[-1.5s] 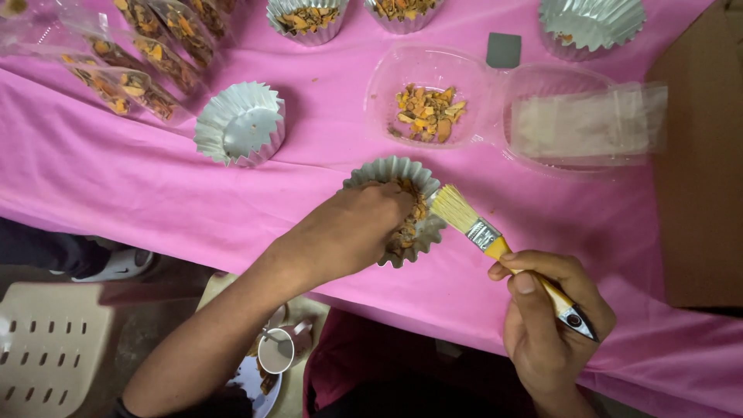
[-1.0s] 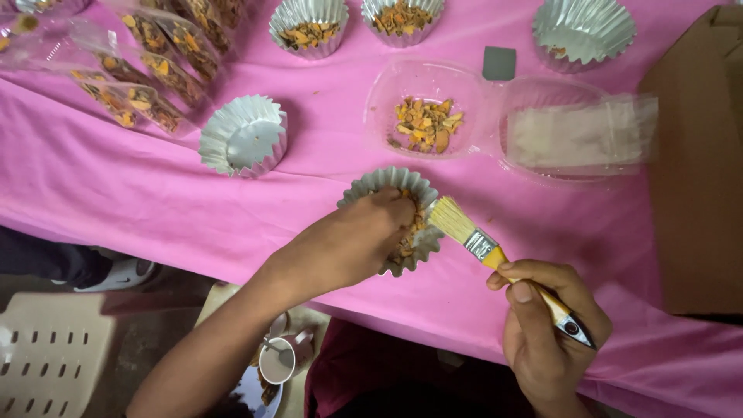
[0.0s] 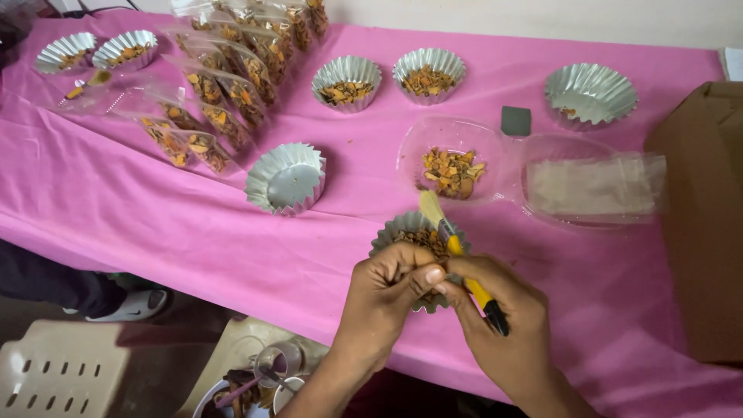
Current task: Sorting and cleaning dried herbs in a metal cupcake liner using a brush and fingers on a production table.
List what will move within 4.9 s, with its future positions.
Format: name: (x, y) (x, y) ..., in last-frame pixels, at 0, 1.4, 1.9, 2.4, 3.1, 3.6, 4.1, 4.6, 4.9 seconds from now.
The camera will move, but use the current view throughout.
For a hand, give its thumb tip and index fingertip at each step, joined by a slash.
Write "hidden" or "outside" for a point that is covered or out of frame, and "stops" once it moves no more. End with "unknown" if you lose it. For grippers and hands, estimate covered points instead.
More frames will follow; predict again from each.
yellow-handled paintbrush: (461, 260) (536, 294) (520, 321) (538, 308) (538, 306) (534, 308) (531, 312) (533, 305) (502, 302)
small dried herb piece: (442, 267) (413, 251) (417, 248) (417, 236) hidden hidden hidden hidden hidden
left hand: (442, 269)/(439, 279) (424, 260)/(423, 272) (416, 251)/(410, 279) (418, 242)/(415, 265) (410, 195)/(410, 207) (409, 251)/(402, 265) (397, 267)/(415, 258) (410, 251)/(402, 267) (417, 255)/(416, 262)
right hand: (443, 285)/(443, 270) (537, 315)/(528, 282) (530, 337)/(518, 301) (532, 327)/(519, 297) (549, 321)/(547, 297) (545, 320)/(542, 299) (543, 324)/(539, 301) (542, 316)/(539, 296) (519, 315)/(512, 291)

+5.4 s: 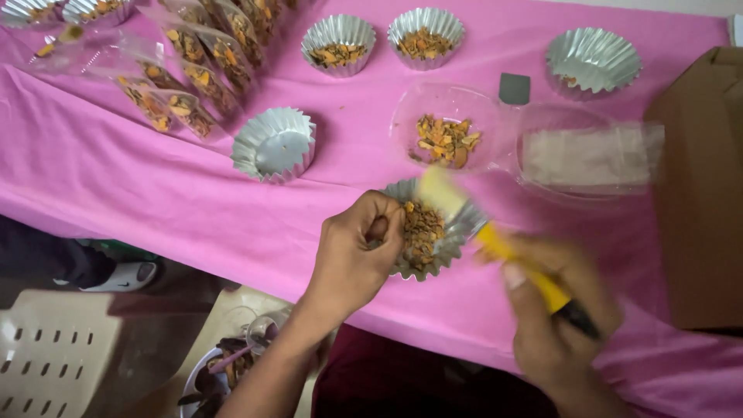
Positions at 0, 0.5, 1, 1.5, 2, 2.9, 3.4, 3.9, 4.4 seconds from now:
yellow-handled paintbrush: (506, 253) (463, 228) (459, 234) (503, 277) (515, 279) (525, 274) (527, 283) stops
small dried herb piece: hidden (427, 237) (428, 253) (402, 212) (419, 176) hidden hidden hidden hidden
left hand: (401, 217)/(393, 233) (421, 246)/(419, 259) (426, 266)/(431, 258) (401, 223)/(396, 242) (407, 182)/(409, 195) (411, 237)/(399, 235) (392, 220)/(379, 227) (406, 211)/(424, 194) (411, 216)/(404, 231)
right hand: (513, 262)/(512, 236) (446, 250)/(439, 229) (444, 256)/(438, 247) (502, 290)/(499, 247) (511, 286)/(505, 258) (531, 282)/(536, 263) (531, 289)/(532, 267) stops

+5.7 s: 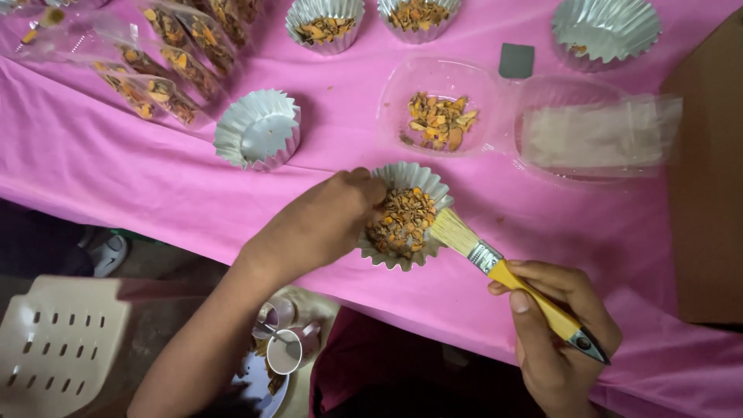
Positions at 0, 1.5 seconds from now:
yellow-handled paintbrush: (515, 283) (432, 235)
right hand: (519, 291)/(519, 266) (424, 247)/(430, 228)

